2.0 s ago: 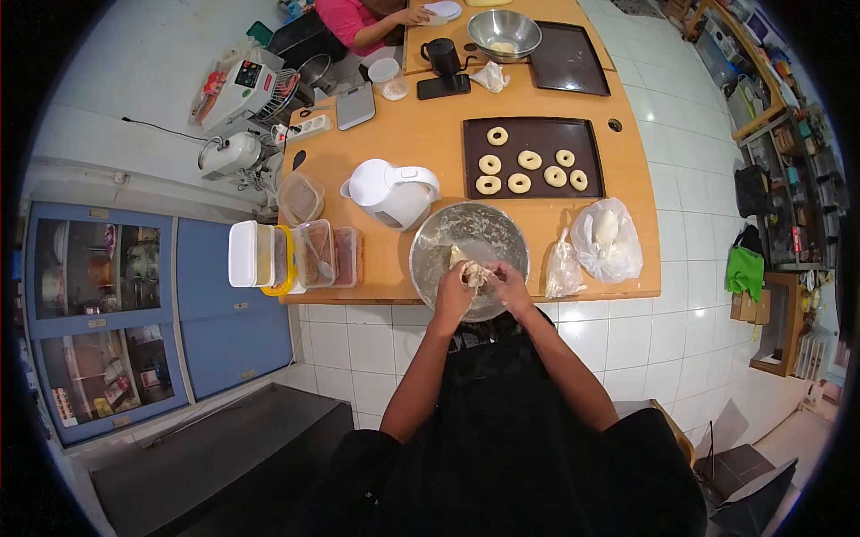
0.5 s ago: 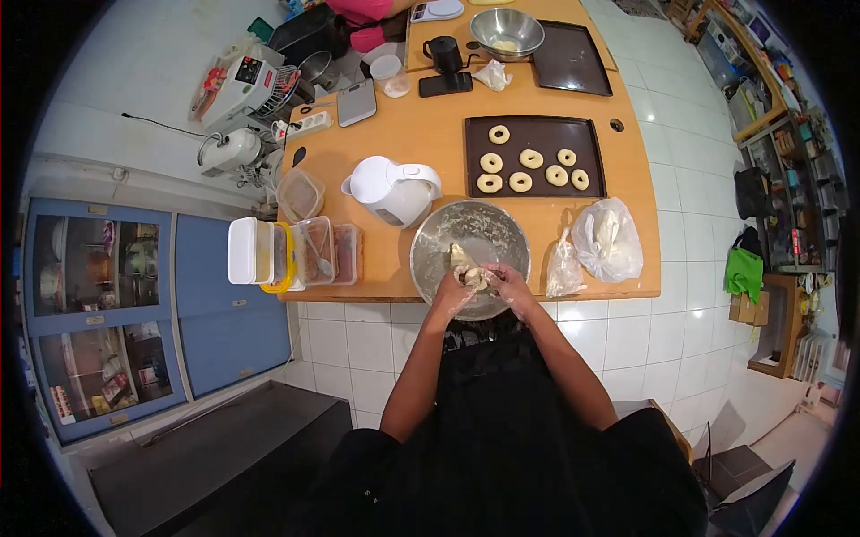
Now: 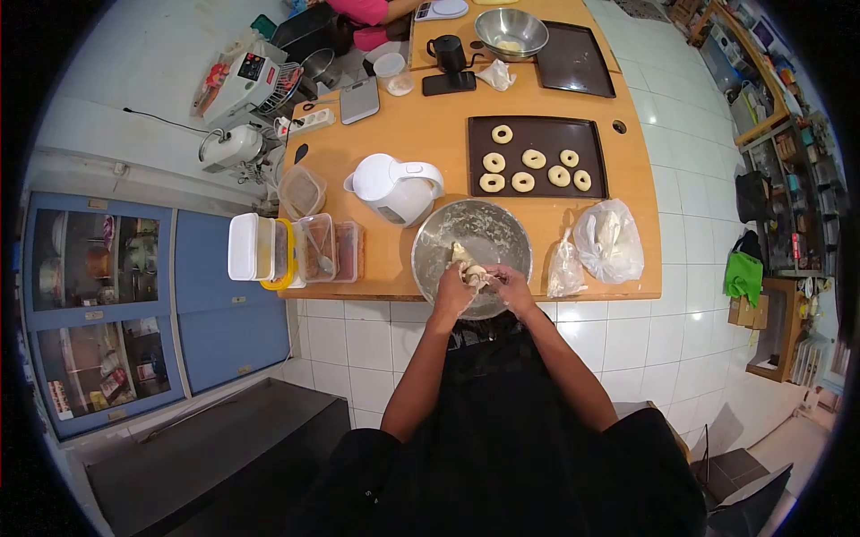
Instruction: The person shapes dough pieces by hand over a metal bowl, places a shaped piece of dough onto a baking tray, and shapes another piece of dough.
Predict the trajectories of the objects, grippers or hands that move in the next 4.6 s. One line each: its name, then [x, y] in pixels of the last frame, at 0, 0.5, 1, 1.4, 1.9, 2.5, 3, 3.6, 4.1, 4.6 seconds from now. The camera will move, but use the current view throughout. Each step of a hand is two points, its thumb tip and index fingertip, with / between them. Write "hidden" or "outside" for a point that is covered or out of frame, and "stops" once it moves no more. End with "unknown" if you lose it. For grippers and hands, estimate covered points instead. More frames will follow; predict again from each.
left hand: [471, 282]/[467, 266] [482, 283]/[480, 265] [476, 286]/[472, 265] [480, 284]/[474, 263] [474, 279]/[467, 265] [474, 272]/[471, 258] [469, 265]/[467, 252] [465, 269]/[464, 255] [469, 273]/[469, 259] [472, 276]/[471, 263]
right hand: [485, 278]/[482, 270] [486, 278]/[484, 268] [484, 280]/[484, 266] [486, 280]/[484, 271] [480, 276]/[478, 267] [482, 270]/[481, 265] [478, 265]/[477, 257] [480, 259]/[473, 256] [477, 262]/[474, 257] [480, 267]/[477, 261]

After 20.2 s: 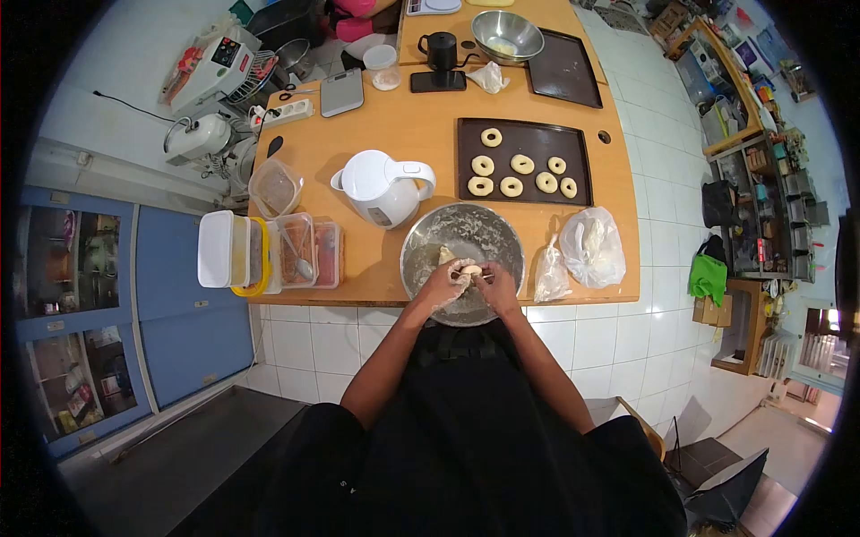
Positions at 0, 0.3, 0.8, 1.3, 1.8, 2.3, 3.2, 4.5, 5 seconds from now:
small dough ring: [470, 271] [468, 271] [464, 271] [464, 272] [459, 275] [460, 271] [507, 153] [500, 157] [500, 157]
left hand: [467, 281]/[472, 262] [469, 282]/[471, 259] [459, 279]/[463, 253] [468, 279]/[461, 254] [464, 283]/[461, 257] [464, 277]/[466, 253] [505, 159]/[509, 144] [447, 286]/[448, 255] [446, 274]/[447, 254]

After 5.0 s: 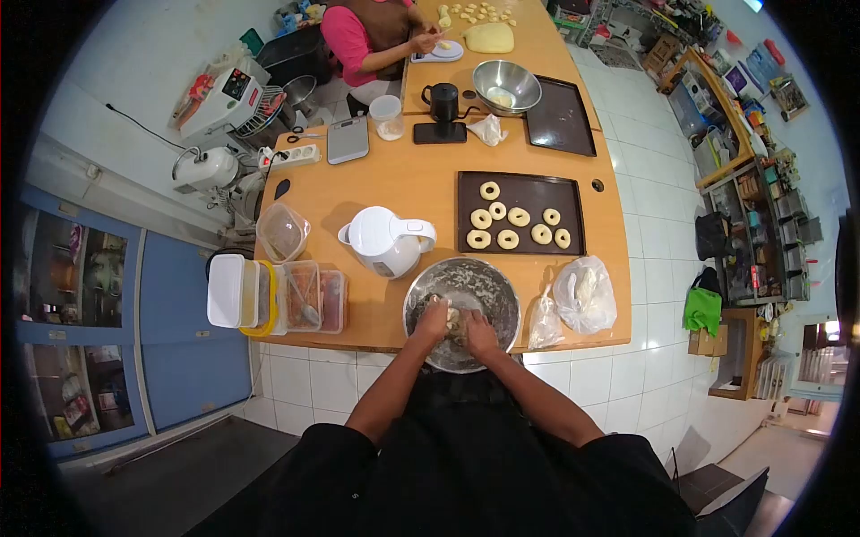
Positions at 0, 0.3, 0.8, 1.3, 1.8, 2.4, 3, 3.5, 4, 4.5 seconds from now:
left hand: [445, 323]/[446, 304] [451, 326]/[457, 309] [455, 330]/[460, 317] [445, 325]/[446, 322] [451, 335]/[453, 330] [445, 333]/[443, 328] [467, 326]/[465, 313] [446, 314]/[452, 300] [446, 315]/[441, 304] [446, 328]/[449, 318]

